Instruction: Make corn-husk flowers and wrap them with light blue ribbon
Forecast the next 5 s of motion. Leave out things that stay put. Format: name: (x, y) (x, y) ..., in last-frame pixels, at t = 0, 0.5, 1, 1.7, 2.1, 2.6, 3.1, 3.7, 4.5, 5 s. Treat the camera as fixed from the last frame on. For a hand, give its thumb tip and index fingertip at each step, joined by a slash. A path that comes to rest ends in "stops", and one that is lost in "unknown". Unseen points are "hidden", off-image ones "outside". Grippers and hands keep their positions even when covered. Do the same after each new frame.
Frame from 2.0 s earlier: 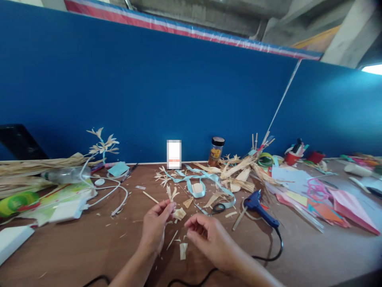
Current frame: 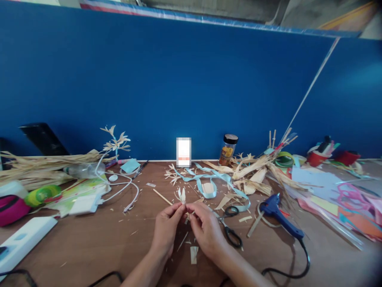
small corn-husk flower: (182, 197) (181, 195) (170, 191) (175, 195) (171, 192) (171, 192) (176, 195) stops
blue hot glue gun: (276, 210) (276, 210) (276, 210) (276, 210) (276, 210) (276, 210) (276, 210) (276, 210) (274, 208) (285, 201)
black-handled scissors: (226, 224) (226, 224) (226, 224) (228, 225) (223, 227) (219, 227) (205, 221) (212, 221) (218, 228) (218, 228)
left hand: (185, 207)/(187, 205) (184, 206)/(184, 205) (175, 199)/(173, 198) (180, 204)/(177, 203) (177, 202)/(176, 199) (176, 202)/(176, 200) (178, 204)/(180, 205) (180, 204)/(179, 204) (181, 205)/(179, 202) (183, 206)/(180, 204)
right hand: (194, 216)/(184, 207) (191, 213)/(182, 207) (229, 236)/(220, 230) (236, 234)/(227, 230) (227, 243)/(222, 239) (223, 237)/(219, 234) (210, 234)/(205, 230) (214, 239)/(210, 234) (283, 218)/(280, 211) (298, 215)/(293, 200)

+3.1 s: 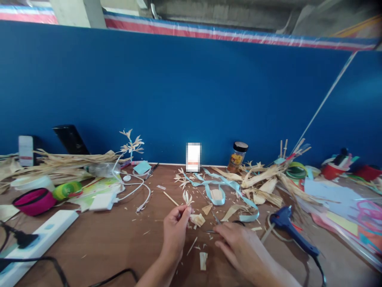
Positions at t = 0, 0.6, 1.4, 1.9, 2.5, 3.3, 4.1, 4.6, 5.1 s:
small corn-husk flower: (187, 199) (187, 199) (188, 199) (190, 200) (191, 200) (192, 199) (192, 198) (190, 198) (195, 201)
blue hot glue gun: (288, 224) (288, 224) (287, 221) (301, 215) (260, 214) (230, 221) (227, 215) (227, 216) (226, 219)
black-handled scissors: (220, 226) (228, 227) (236, 236) stops
left hand: (190, 208)/(191, 209) (192, 208)/(191, 208) (193, 210)/(190, 206) (194, 210)/(191, 208) (196, 211)/(197, 210) (196, 210)/(195, 211) (197, 210)/(197, 212) (194, 209)/(194, 213) (197, 211)/(196, 218)
right hand: (222, 240)/(216, 237) (225, 246)/(221, 241) (297, 232)/(294, 225) (314, 230)/(308, 214) (262, 231)/(256, 226) (234, 234)/(224, 230) (230, 222)/(220, 222) (231, 229)/(222, 229) unknown

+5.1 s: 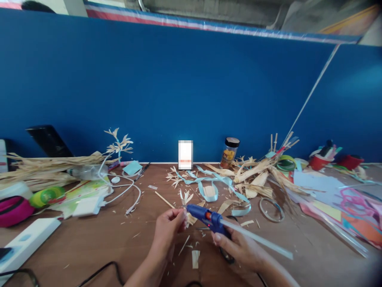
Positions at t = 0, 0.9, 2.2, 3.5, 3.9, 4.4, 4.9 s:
blue hot glue gun: (215, 216) (213, 221) hidden (216, 216) (221, 212) (281, 218) (281, 220)

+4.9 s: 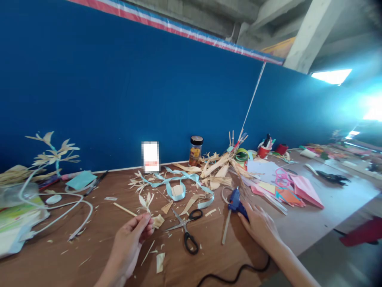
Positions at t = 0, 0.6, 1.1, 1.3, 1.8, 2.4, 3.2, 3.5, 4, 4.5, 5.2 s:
small corn-husk flower: (146, 203) (144, 203) (136, 202) (136, 202) (140, 203) (152, 205) (154, 206) (156, 205) (158, 205) (159, 205) (158, 209)
left hand: (151, 217)/(150, 217) (149, 215)/(149, 217) (142, 214)/(141, 214) (142, 214)/(142, 214) (145, 214)/(145, 216) (154, 218)/(154, 219) (157, 219)/(158, 217) (156, 220)/(158, 218) (157, 220)/(158, 219) (154, 219)/(157, 220) (154, 222)/(155, 224)
right hand: (242, 212)/(241, 202) (228, 213)/(225, 205) (166, 216)/(164, 219) (163, 218)/(161, 219) (160, 215)/(158, 217) (158, 215)/(159, 216) (156, 217)/(160, 215) (156, 217)/(158, 215) (157, 216)/(159, 215) (157, 216)/(158, 216) (157, 223)/(159, 215)

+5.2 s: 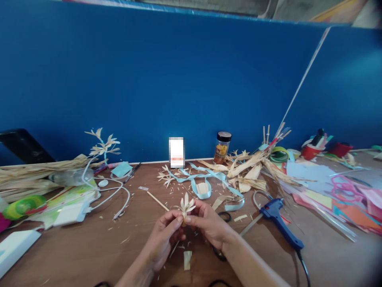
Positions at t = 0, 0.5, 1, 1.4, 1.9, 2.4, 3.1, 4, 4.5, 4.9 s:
small corn-husk flower: (186, 206) (188, 213) (191, 214) (193, 209) (188, 209) (188, 208) (178, 205) stops
left hand: (182, 218)/(183, 220) (187, 224)/(188, 230) (190, 226)/(190, 236) (187, 221)/(188, 220) (187, 220)/(190, 221) (187, 221)/(189, 219) (182, 216)/(184, 219) (183, 214)/(185, 214) (183, 213)/(186, 209) (182, 214)/(184, 211)
right hand: (186, 221)/(187, 211) (191, 232)/(187, 221) (193, 231)/(191, 224) (191, 223)/(193, 219) (192, 218)/(191, 216) (193, 218)/(192, 218) (189, 215)/(187, 211) (186, 215)/(185, 212) (186, 216)/(185, 210) (187, 214)/(187, 207)

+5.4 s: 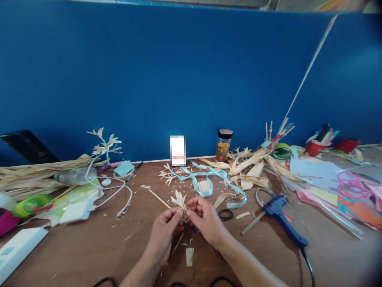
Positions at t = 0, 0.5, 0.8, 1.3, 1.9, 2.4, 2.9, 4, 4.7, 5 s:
small corn-husk flower: (180, 201) (179, 200) (179, 200) (178, 200) (178, 201) (178, 201) (178, 201) (177, 201) (171, 200) (172, 198)
right hand: (187, 211)/(188, 206) (187, 211)/(188, 206) (187, 211)/(188, 206) (188, 211)/(188, 206) (189, 212)/(190, 207) (189, 211)/(190, 207) (189, 211)/(190, 208) (189, 211)/(190, 207) (187, 224)/(183, 220) outside/(230, 269)

